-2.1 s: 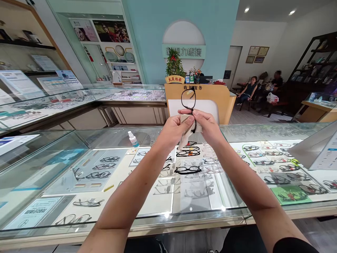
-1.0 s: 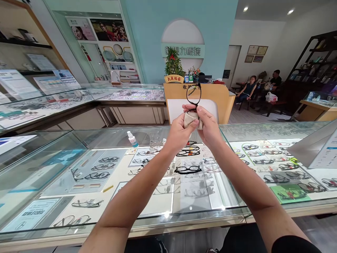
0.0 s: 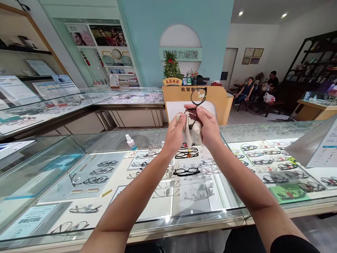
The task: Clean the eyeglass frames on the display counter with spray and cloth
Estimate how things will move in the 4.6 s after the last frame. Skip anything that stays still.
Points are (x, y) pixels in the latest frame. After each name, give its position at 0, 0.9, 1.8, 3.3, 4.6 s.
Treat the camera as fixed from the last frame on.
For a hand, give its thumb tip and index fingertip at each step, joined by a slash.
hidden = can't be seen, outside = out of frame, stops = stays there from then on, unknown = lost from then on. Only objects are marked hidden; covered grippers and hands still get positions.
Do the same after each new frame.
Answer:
black eyeglasses with yellow tag: (196, 108) (198, 124) (183, 105) stops
beige cleaning cloth: (190, 129) (168, 122) (154, 117) stops
left hand: (186, 112)/(187, 121) (193, 131)/(180, 106) (178, 114)/(161, 98) (180, 111)/(166, 101) (178, 110)/(160, 98)
right hand: (197, 106)/(188, 108) (198, 119)/(199, 135) (193, 119)/(203, 96) (198, 110)/(203, 97) (196, 111)/(201, 100)

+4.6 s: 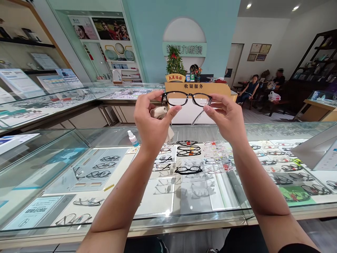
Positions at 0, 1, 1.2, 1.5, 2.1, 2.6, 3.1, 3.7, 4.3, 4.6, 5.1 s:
beige cleaning cloth: (160, 115) (162, 114) (162, 114) (161, 114) (160, 114) (165, 116) (165, 115) (165, 117) (165, 117) (166, 117) (168, 118)
left hand: (183, 107)/(164, 93) (180, 105)/(167, 94) (180, 106)/(167, 94) (181, 107)/(165, 94) (180, 108)/(164, 91) (184, 109)/(164, 89) (182, 108)/(161, 87) (183, 110)/(161, 89) (183, 109)/(163, 88) stops
right hand: (202, 108)/(207, 97) (204, 107)/(209, 95) (204, 106)/(210, 95) (203, 107)/(208, 97) (202, 108)/(208, 96) (201, 109)/(209, 92) (202, 108)/(208, 91) (216, 98)/(210, 95) stops

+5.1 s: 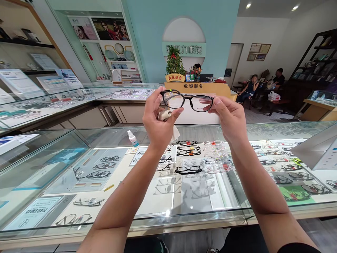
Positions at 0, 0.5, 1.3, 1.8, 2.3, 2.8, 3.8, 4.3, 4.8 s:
black eyeglasses with yellow tag: (187, 100) (187, 101) (196, 116) (194, 106) (189, 111) (189, 153) (191, 157) (191, 159) (189, 160)
black eyeglasses with orange tag: (189, 149) (189, 149) (189, 149) (189, 149) (189, 149) (189, 149) (189, 149) (189, 149) (196, 147)
beige cleaning cloth: (167, 118) (169, 121) (173, 121) (181, 131) (176, 133) (190, 148) (190, 154) (190, 153) (191, 148)
left hand: (185, 110)/(164, 88) (187, 111)/(163, 87) (195, 123)/(183, 96) (199, 113)/(194, 117) (190, 113)/(187, 115) (189, 153)/(189, 155) (188, 161)/(185, 158) (187, 157)/(186, 156) (187, 151)/(188, 151)
right hand: (214, 99)/(203, 102) (211, 102)/(210, 100) (198, 115)/(196, 119) (195, 111)/(191, 112) (192, 116)/(189, 121) (198, 111)/(220, 126) (194, 114)/(221, 124) (196, 115)/(222, 124) (197, 115)/(220, 126)

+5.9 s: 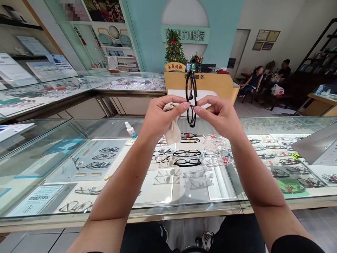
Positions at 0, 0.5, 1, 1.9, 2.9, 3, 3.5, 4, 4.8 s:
black eyeglasses with orange tag: (191, 100) (191, 100) (185, 100) (196, 105) (191, 96) (191, 96) (196, 108) (200, 122) (201, 125)
beige cleaning cloth: (172, 126) (173, 126) (165, 123) (177, 127) (178, 126) (178, 127) (144, 138) (128, 149) (103, 167)
small white spray bottle: (131, 130) (131, 130) (131, 130) (131, 130) (131, 130) (131, 130) (131, 130) (131, 130) (148, 123)
left hand: (190, 104)/(186, 106) (190, 105)/(186, 107) (183, 105)/(180, 107) (197, 109)/(191, 112) (194, 103)/(188, 105) (195, 103)/(189, 106) (150, 119)/(144, 116) unknown
right hand: (191, 108)/(199, 112) (193, 109)/(199, 113) (218, 90)/(218, 95) (202, 101)/(209, 93) (184, 115)/(185, 103) (184, 115)/(183, 104) (191, 119)/(188, 110) (197, 130)/(194, 125) (199, 130)/(194, 128)

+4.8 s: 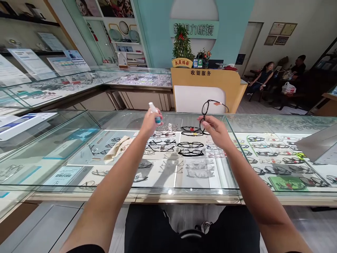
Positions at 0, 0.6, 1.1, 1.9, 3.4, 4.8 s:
black eyeglasses with orange tag: (204, 117) (188, 127) (186, 129) (194, 123) (193, 125) (198, 92)
beige cleaning cloth: (118, 149) (118, 149) (118, 149) (118, 149) (103, 152) (185, 111)
small white spray bottle: (155, 114) (174, 128) (178, 130) (147, 115) (143, 122) (143, 122)
left hand: (161, 111)/(158, 113) (170, 115)/(178, 132) (179, 121)/(182, 133) (152, 116)/(152, 116) (119, 133)/(111, 139) (185, 93)/(180, 98)
right hand: (202, 121)/(198, 120) (190, 131)/(183, 133) (188, 134)/(180, 136) (195, 126)/(188, 125) (194, 129)/(188, 128) (196, 93)/(189, 94)

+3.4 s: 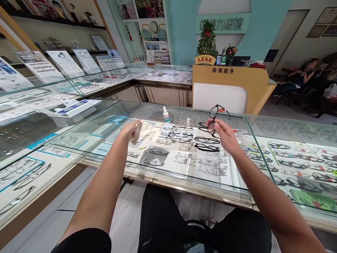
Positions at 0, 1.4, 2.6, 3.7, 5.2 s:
black eyeglasses with orange tag: (213, 119) (223, 87) (227, 85) (225, 84) (228, 86)
beige cleaning cloth: (136, 132) (210, 103) (218, 100) (218, 102) (225, 104)
left hand: (146, 120)/(139, 125) (209, 88)/(204, 92) (227, 87)/(214, 89) (230, 96)/(224, 102) (231, 86)/(222, 97)
right hand: (214, 122)/(207, 121) (222, 87)/(213, 88) (225, 89)/(216, 85) (226, 91)/(216, 85) (232, 86)/(215, 96)

